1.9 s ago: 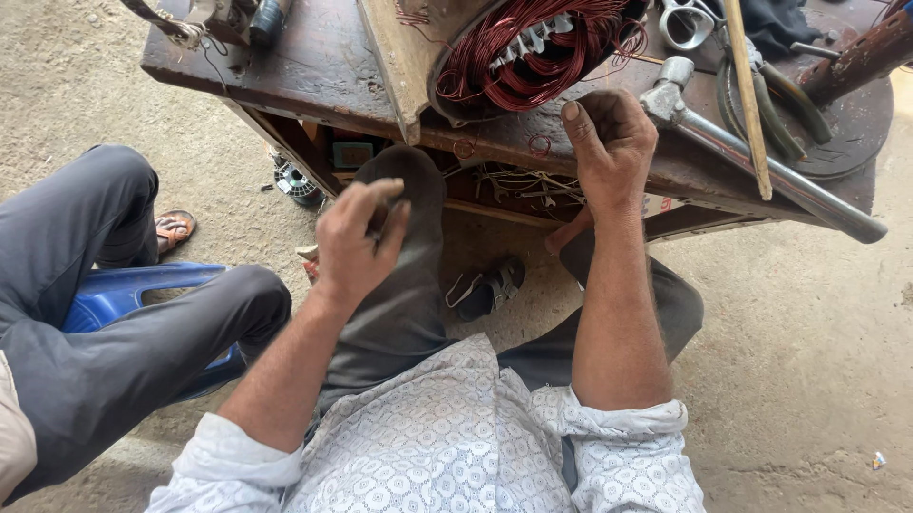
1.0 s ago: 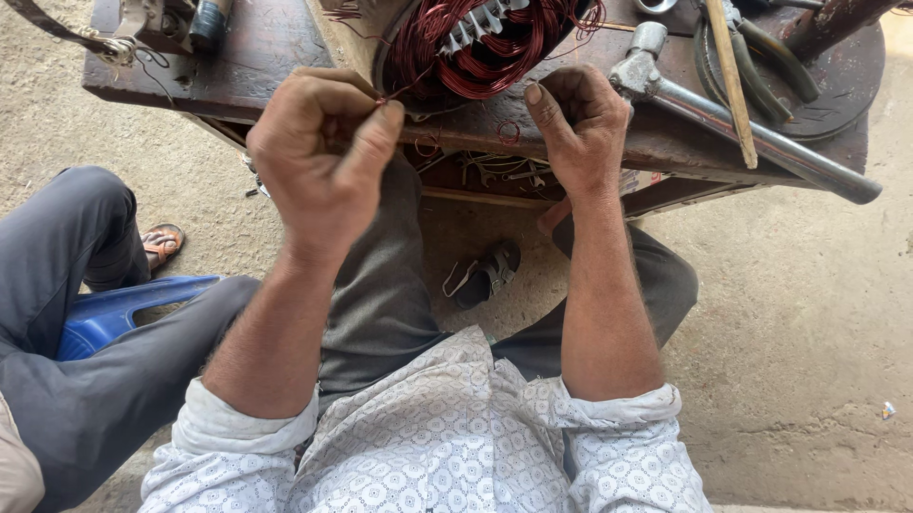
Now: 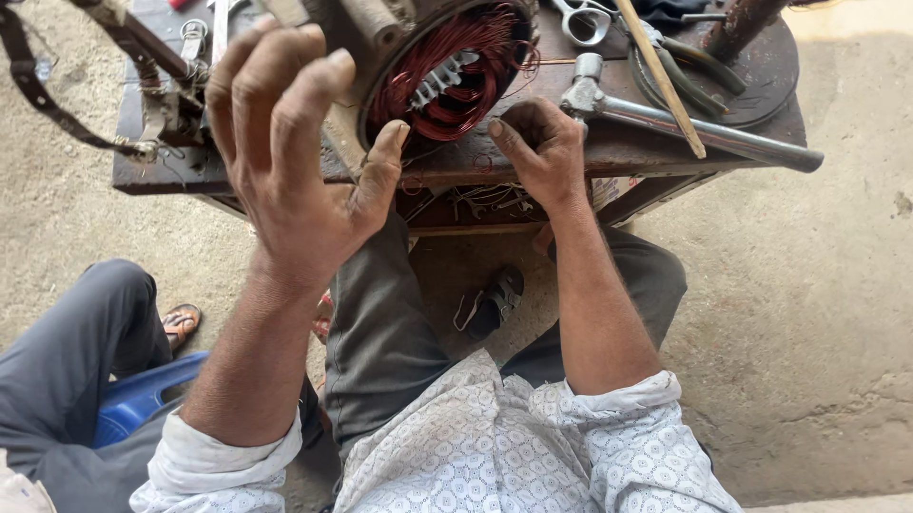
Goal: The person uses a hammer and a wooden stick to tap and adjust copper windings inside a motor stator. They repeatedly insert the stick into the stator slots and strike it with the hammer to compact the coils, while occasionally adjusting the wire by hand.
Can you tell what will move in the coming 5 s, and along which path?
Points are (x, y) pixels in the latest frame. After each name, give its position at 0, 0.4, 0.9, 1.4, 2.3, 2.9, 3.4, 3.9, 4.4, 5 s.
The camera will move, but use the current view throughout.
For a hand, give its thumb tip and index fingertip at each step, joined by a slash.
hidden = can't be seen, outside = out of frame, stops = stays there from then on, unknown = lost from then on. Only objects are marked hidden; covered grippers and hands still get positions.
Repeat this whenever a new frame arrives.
motor stator with copper windings: (428, 64) (428, 64) (454, 62) (450, 66) (470, 67) (450, 74) (429, 80) stops
left hand: (399, 122)/(343, 60) (452, 82)/outside (446, 29)/outside (430, 39)/outside (460, 14)/outside unknown
right hand: (489, 123)/(503, 129) (487, 127)/(501, 127) (484, 132)/(498, 131) (489, 94)/(529, 42) (504, 82)/(530, 23) (511, 142)/(526, 115) (502, 192)/(512, 160) (425, 343)/(451, 299) (401, 335)/(429, 319) (415, 331)/(436, 318)

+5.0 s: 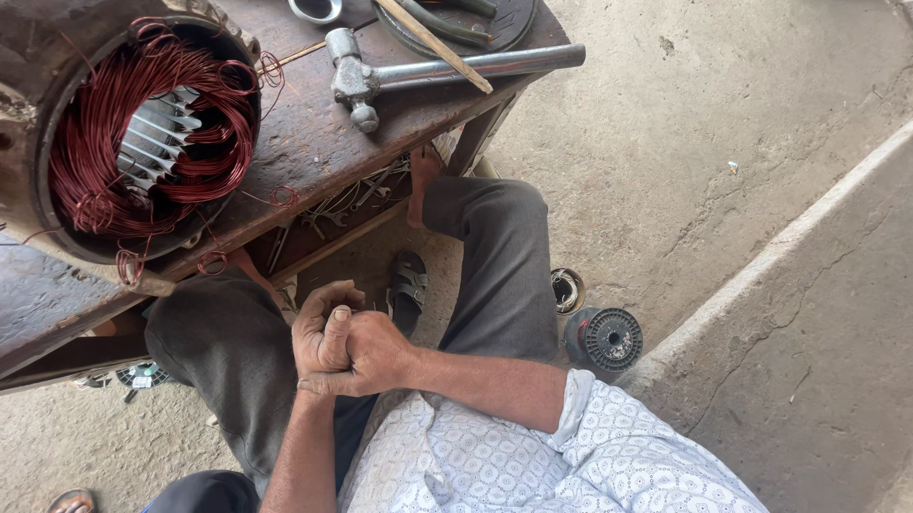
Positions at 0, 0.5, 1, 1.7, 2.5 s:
left hand: (345, 310)/(350, 288) (351, 309)/(361, 288) (351, 292)/(353, 284) (197, 327)/(176, 330) (191, 257)/(166, 272)
right hand: (311, 390)/(332, 359) (317, 388)/(336, 359) (353, 382)/(348, 349) (362, 356)/(370, 335) (325, 315)/(317, 302)

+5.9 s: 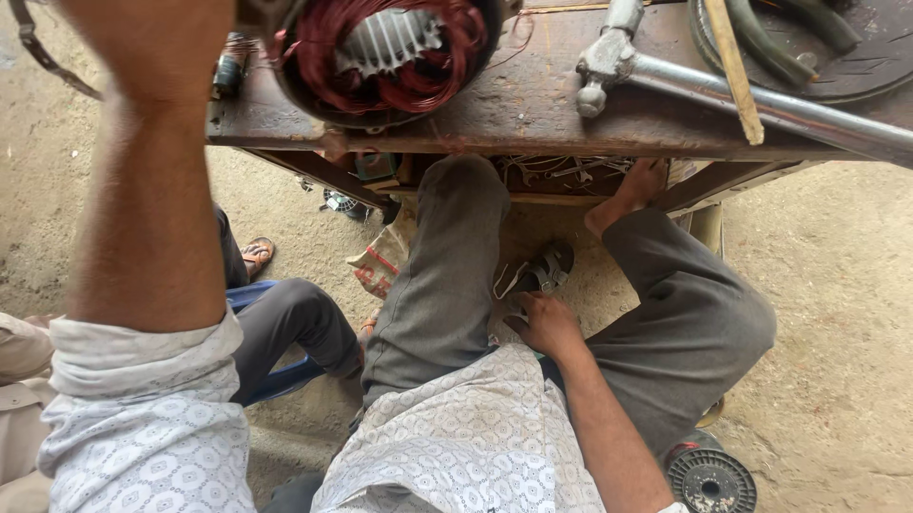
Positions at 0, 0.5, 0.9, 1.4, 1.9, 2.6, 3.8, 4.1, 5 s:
motor stator with copper windings: hidden (335, 46) (357, 43) (387, 42) (412, 51) (386, 54) (357, 48) (357, 48) (374, 43)
right hand: (496, 315)/(505, 290) (517, 308)/(527, 285) (516, 315)/(528, 293) (505, 315)/(519, 293) (500, 310)/(513, 294) (500, 309)/(513, 291) (501, 307)/(516, 291) (502, 308)/(516, 292) (495, 265)/(497, 254)

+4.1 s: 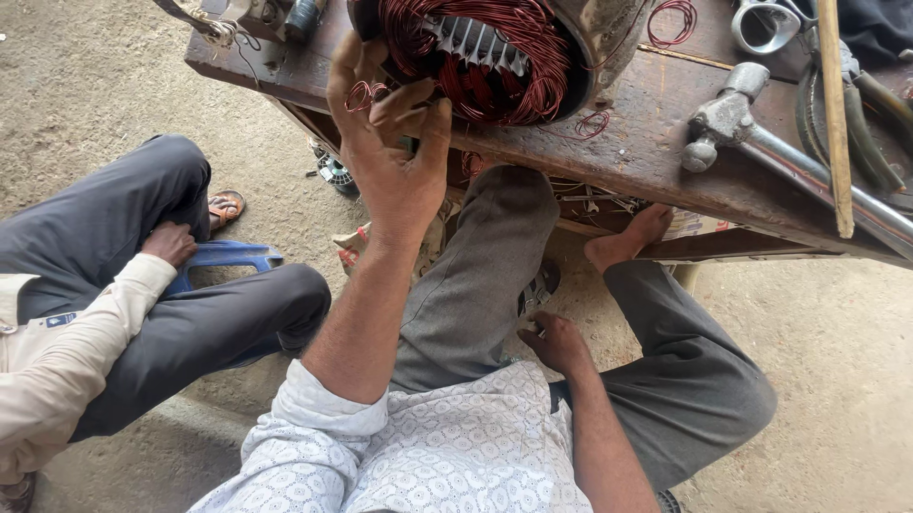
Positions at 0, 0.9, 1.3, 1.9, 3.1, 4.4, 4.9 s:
motor stator with copper windings: (492, 40) (505, 40) (497, 24) (506, 1) (491, 26) (483, 28) (481, 35)
left hand: (439, 104)/(343, 43) (391, 88)/(357, 38) (385, 138)/(327, 38) (384, 153)/(313, 28) (385, 137)/(301, 36) (431, 80)/outside (430, 88)/outside
right hand: (513, 329)/(526, 314) (525, 288)/(529, 277) (410, 103)/(425, 70) (389, 78)/(435, 30) (445, 245)/(449, 225) (509, 293)/(517, 283) (513, 296)/(519, 287)

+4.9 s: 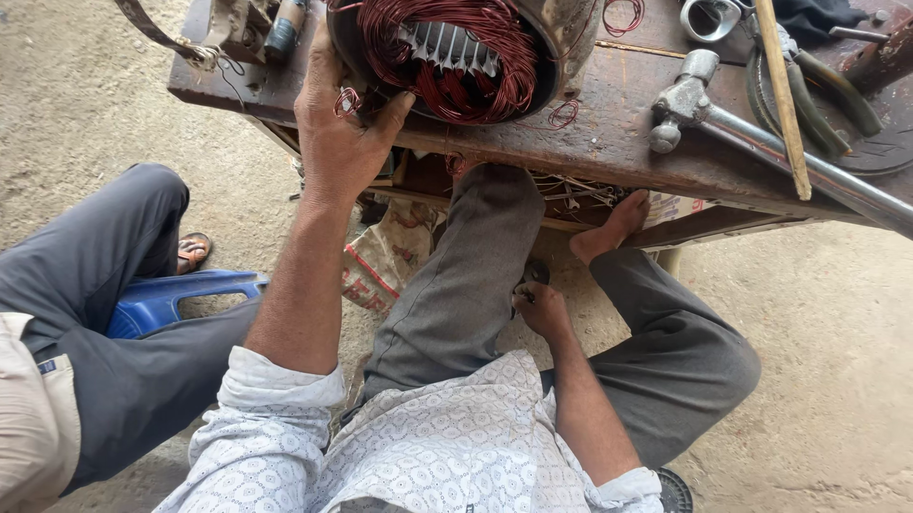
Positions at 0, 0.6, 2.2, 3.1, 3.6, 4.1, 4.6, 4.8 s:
motor stator with copper windings: (456, 43) (457, 50) (474, 102) (458, 55) (460, 54) (471, 56) stops
left hand: (413, 96)/(338, 15) (414, 97)/(345, 25) (418, 97)/(391, 75) (404, 94)/(352, 45) (404, 96)/(352, 48) (407, 96)/(354, 45) (417, 93)/(353, 36) (433, 73)/(366, 28)

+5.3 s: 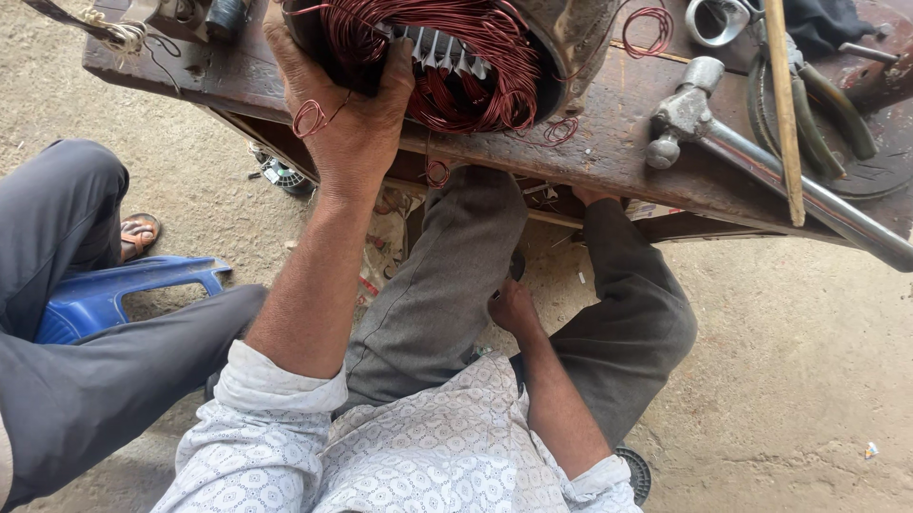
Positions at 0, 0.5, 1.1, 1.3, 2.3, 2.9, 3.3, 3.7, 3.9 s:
left hand: (403, 48)/(312, 11) (421, 52)/(333, 24) (422, 50)/(330, 20) (425, 54)/(334, 23) (392, 96)/(344, 36) (411, 71)/(349, 16) (421, 53)/(326, 14) (418, 54)/(324, 16) (417, 58)/(340, 18)

